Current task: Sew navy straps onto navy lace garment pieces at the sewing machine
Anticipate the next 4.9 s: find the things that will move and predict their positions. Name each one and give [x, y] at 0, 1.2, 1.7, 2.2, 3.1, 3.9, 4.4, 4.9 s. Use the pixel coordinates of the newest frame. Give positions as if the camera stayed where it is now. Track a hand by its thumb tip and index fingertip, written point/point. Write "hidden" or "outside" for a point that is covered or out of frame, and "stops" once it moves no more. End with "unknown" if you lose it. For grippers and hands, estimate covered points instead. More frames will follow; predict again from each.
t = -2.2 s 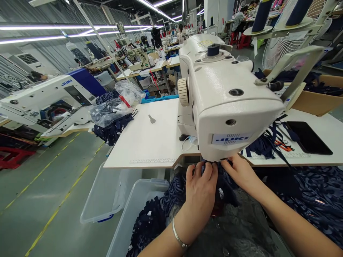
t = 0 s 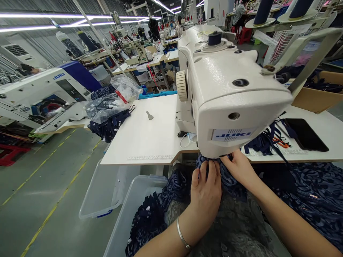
navy lace garment piece: [226, 180] [226, 175] [251, 215] [224, 189] [225, 188] [216, 189] [212, 190] [212, 190]
navy strap: hidden hidden hidden hidden [249, 154] [236, 152] stops
left hand: [216, 176]/[216, 163] [216, 174]/[216, 162] [238, 193]/[234, 193] [217, 168]/[216, 163] [213, 175]/[221, 168] [215, 178]/[225, 175] [210, 175]/[221, 172] [210, 176]/[223, 172]
right hand: [220, 153]/[220, 152] [225, 163]/[225, 166] [241, 193]/[232, 191] [237, 136]/[240, 136] [249, 143]/[238, 149] [222, 157]/[220, 161] [220, 160]/[221, 159] [221, 161]/[221, 160]

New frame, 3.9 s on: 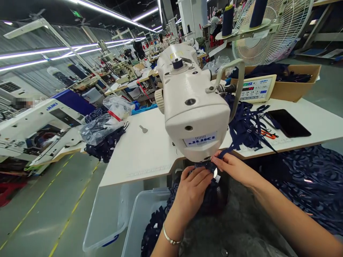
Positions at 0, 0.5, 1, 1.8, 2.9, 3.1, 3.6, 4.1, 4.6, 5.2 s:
navy lace garment piece: [210, 191] [207, 193] [207, 193] [217, 190] [218, 192] [218, 193] [218, 194] [218, 191] [217, 191] [221, 195]
navy strap: [224, 152] [222, 154] [223, 153] [210, 162] hidden hidden hidden hidden hidden hidden
left hand: [208, 181]/[217, 176] [203, 178]/[213, 174] [204, 180]/[215, 174] [210, 177]/[211, 166] [214, 178]/[207, 165] [214, 179]/[208, 166] [214, 179]/[211, 166] [215, 175]/[211, 163] [214, 177]/[209, 165] [210, 180]/[212, 165]
right hand: [212, 159]/[212, 163] [212, 163]/[212, 161] [212, 163]/[213, 162] [204, 148]/[200, 144] [202, 148]/[199, 144] [203, 148]/[199, 145] [205, 149]/[199, 149] [205, 148]/[199, 145] [204, 149]/[200, 150] [217, 177]/[220, 181]

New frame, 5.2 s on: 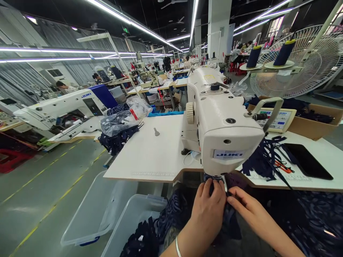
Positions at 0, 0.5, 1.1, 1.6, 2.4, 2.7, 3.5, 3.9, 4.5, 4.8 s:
navy lace garment piece: [229, 218] [221, 215] [228, 205] [229, 202] [233, 197] [233, 199] [203, 188] [194, 184] [190, 188] [188, 188]
left hand: [219, 198]/[223, 182] [210, 197]/[208, 199] [218, 197]/[221, 184] [219, 193]/[221, 181] [217, 193]/[219, 182] [251, 233]/[221, 184] [186, 191]/[195, 175] [208, 199]/[219, 190] [204, 199]/[220, 187] [206, 199]/[219, 187]
right hand: [227, 196]/[229, 202] [225, 192]/[220, 190] [224, 173]/[225, 174] [223, 169]/[225, 171] [245, 184]/[247, 185] [259, 198]/[266, 201] [222, 181]/[222, 176] [228, 182]/[224, 174] [227, 179]/[221, 174] [225, 177]/[226, 186]

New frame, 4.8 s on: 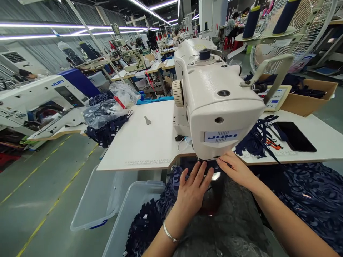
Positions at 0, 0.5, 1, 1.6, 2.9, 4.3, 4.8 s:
navy lace garment piece: [181, 173] [181, 174] [181, 173] [180, 174] [177, 175] [209, 198] [180, 197]
left hand: [199, 181]/[212, 169] [200, 181]/[213, 168] [201, 181]/[213, 168] [201, 181]/[212, 168] [199, 180]/[209, 168] [177, 201]/[175, 211] [133, 201]/[133, 200]
right hand: [217, 160]/[218, 168] [217, 160]/[216, 167] [217, 159]/[215, 167] [216, 159]/[220, 170] [217, 159]/[213, 158] unknown

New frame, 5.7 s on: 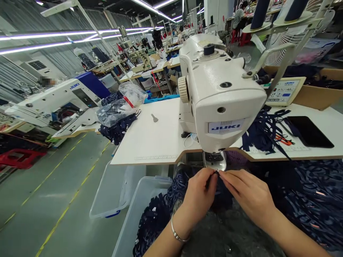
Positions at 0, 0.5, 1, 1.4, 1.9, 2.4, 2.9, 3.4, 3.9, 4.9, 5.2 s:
navy lace garment piece: [219, 191] [220, 190] [224, 191] [226, 193] [223, 195] [223, 187] [220, 188] [192, 185] [191, 185] [190, 173] [188, 172]
navy strap: [217, 172] [217, 172] [218, 173] [221, 176] [223, 175] [225, 175] [224, 177] [237, 180] [236, 179] [221, 162] hidden
left hand: [214, 175]/[217, 177] [211, 182]/[219, 178] [215, 182]/[218, 176] [219, 182]/[220, 180] [219, 183]/[220, 183] [219, 187]/[219, 186] [223, 192]/[225, 193] [225, 193]/[226, 190] [225, 192]/[226, 191] [217, 178]/[223, 170] [218, 177]/[223, 167]
right hand: [227, 179]/[219, 173] [227, 178]/[217, 171] [226, 180]/[217, 173] [228, 178]/[220, 173] [227, 184]/[221, 181] [225, 180]/[224, 187] [226, 181]/[223, 184] [230, 187]/[231, 188] [229, 186]/[229, 187] [219, 154]/[221, 155] [221, 149]/[222, 153]

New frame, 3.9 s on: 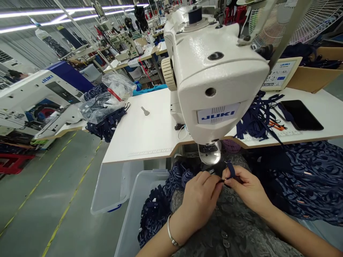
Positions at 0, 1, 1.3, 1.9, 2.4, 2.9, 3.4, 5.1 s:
navy lace garment piece: [185, 178] [184, 166] [181, 166] [179, 168] [179, 168] [178, 168] [176, 173] hidden
navy strap: [230, 169] [215, 153] hidden hidden hidden hidden hidden hidden
left hand: [220, 183]/[221, 182] [211, 170]/[218, 161] [212, 168]/[217, 158] [215, 162]/[214, 151] [216, 162]/[213, 149] stops
right hand: [223, 177]/[223, 178] [212, 145]/[215, 146] [215, 140]/[216, 144] [213, 136]/[207, 133] [212, 135]/[205, 131] [212, 136]/[205, 133] [210, 135]/[202, 131] [330, 155]/[326, 159]

